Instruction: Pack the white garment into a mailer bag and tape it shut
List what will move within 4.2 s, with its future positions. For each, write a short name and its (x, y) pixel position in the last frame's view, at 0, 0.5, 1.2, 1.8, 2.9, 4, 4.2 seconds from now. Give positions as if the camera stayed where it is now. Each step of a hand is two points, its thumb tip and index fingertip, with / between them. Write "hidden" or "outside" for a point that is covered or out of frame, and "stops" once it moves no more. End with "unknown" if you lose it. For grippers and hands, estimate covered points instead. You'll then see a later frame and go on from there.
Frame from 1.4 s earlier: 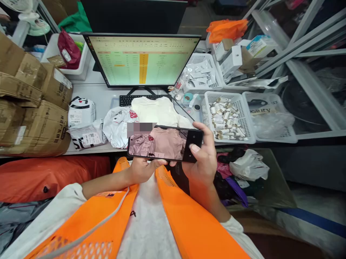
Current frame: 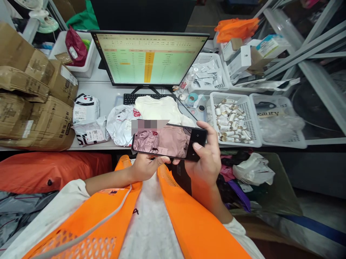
black smartphone: (169, 142) (169, 140) (167, 141) (161, 140) (147, 140) (150, 135) (149, 135)
left hand: (169, 157)/(169, 161) (169, 156)/(169, 161) (167, 156)/(167, 160) (160, 153)/(158, 155) (143, 143)/(144, 136) (143, 148)/(141, 124) (143, 145)/(141, 124)
right hand: (194, 142)/(195, 123) (192, 141)/(194, 122) (195, 139)/(192, 125) (188, 136)/(188, 133) (148, 156)/(149, 136) (153, 154)/(152, 131) (152, 155)/(152, 131)

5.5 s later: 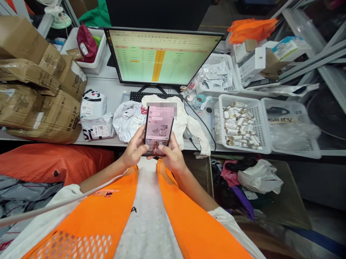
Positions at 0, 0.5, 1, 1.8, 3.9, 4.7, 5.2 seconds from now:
white long-sleeved garment: (180, 119) (180, 119) (180, 119) (180, 119) (180, 119) (180, 119) (168, 124)
left hand: (150, 144)/(151, 121) (150, 143)/(151, 121) (148, 139)/(153, 123) (135, 132)/(134, 125) (137, 137)/(138, 131) (139, 138)/(140, 132) (134, 119)/(128, 109)
right hand: (158, 145)/(160, 129) (155, 151)/(160, 131) (164, 140)/(162, 129) (167, 135)/(161, 127) unknown

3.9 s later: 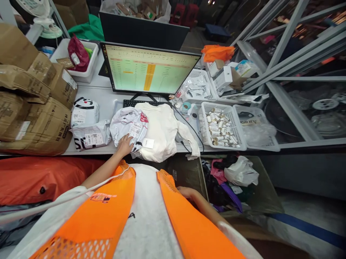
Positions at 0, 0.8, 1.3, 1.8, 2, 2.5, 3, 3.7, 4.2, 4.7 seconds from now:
white long-sleeved garment: (161, 131) (161, 131) (159, 131) (159, 129) (157, 128) (170, 139) stops
crumpled white mailer bag with red marks: (129, 127) (130, 128) (131, 128) (133, 132) (131, 131) (146, 138) (149, 143) stops
left hand: (132, 143)/(133, 137) (134, 144)/(135, 138) (129, 126)/(122, 116) (118, 126)/(117, 123) (116, 123)/(114, 120) (133, 116)/(131, 119) (133, 110)/(130, 105) (137, 113)/(134, 108) stops

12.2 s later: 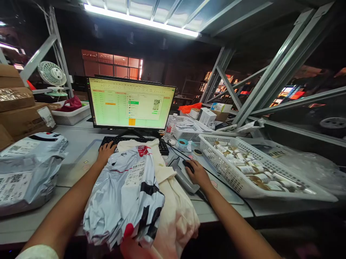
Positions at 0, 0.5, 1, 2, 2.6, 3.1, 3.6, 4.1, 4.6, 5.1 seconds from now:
left hand: (116, 152)/(117, 145) (116, 152)/(117, 145) (117, 152)/(117, 145) (117, 152)/(116, 145) (116, 151)/(117, 145) (108, 146)/(108, 142) (110, 147)/(107, 140) (111, 147)/(110, 143) (115, 147)/(115, 143) (118, 149)/(117, 144)

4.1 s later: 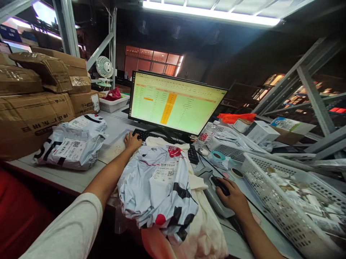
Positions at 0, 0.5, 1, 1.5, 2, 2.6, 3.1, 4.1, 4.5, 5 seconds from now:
left hand: (139, 140)/(139, 136) (144, 141)/(143, 137) (146, 143)/(145, 138) stops

